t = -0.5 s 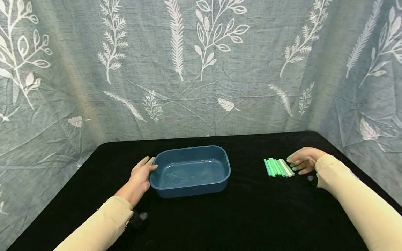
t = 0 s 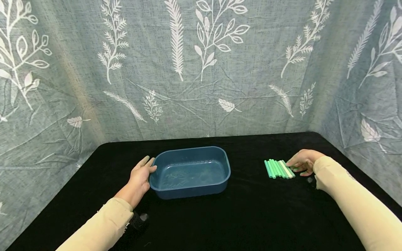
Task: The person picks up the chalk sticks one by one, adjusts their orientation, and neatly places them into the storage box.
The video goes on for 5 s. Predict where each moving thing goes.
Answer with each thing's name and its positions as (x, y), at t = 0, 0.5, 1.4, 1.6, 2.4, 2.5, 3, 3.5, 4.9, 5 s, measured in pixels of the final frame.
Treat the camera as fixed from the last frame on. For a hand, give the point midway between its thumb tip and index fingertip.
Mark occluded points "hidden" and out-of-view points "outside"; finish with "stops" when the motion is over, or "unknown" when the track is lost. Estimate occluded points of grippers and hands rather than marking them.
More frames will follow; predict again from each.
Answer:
green chalk stick: (290, 169) (289, 169) (291, 162) (291, 159) (276, 148) (275, 148) (266, 145) (252, 145) (205, 143) (202, 144)
right hand: (276, 165) (276, 166) (281, 160) (280, 158) (265, 147) (264, 146) (255, 142) (240, 142) (196, 141) (195, 142)

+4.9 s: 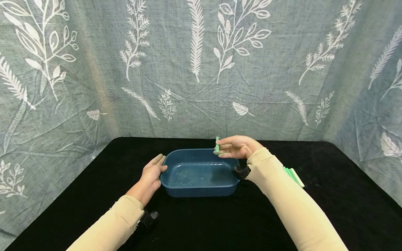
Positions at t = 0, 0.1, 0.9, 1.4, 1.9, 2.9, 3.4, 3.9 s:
green chalk stick: (217, 145) (214, 146) (193, 157) (188, 164) (186, 169) (180, 175) stops
right hand: (209, 142) (207, 143) (185, 154) (180, 162) (178, 167) (189, 153) (210, 147) (228, 147)

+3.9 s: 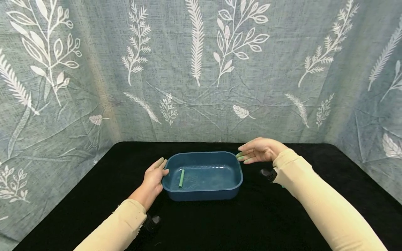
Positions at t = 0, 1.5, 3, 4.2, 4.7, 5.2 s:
right hand: (229, 149) (261, 158) (289, 169) (289, 176) stops

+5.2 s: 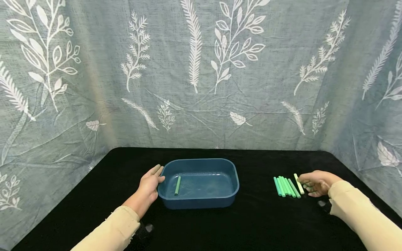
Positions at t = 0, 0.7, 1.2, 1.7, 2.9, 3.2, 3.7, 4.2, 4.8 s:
pale yellow-green chalk stick: (299, 184) (278, 167) (260, 159) (247, 156) (218, 158) (214, 159) (206, 164) (197, 171) (190, 182)
right hand: (287, 181) (266, 164) (249, 156) (236, 154) (209, 155) (205, 156) (197, 162) (189, 168) (182, 179)

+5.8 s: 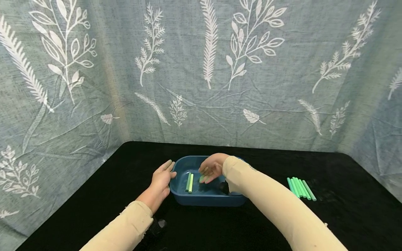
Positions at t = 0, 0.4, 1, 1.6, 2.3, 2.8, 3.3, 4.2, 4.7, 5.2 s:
right hand: (192, 170) (204, 159) (227, 156) (244, 158) (266, 161) (281, 165) (292, 170) (302, 181) (299, 183) (298, 182)

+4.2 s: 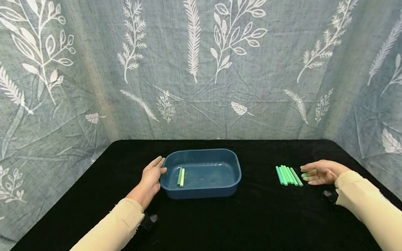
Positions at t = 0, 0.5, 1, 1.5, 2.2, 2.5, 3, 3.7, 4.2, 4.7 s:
green chalk stick: (296, 176) (296, 176) (300, 178) (302, 177) (304, 165) (303, 157) (298, 147) (277, 141) (259, 140) (236, 144)
right hand: (290, 170) (286, 172) (285, 172) (287, 172) (287, 163) (286, 155) (282, 144) (264, 138) (246, 138) (225, 142)

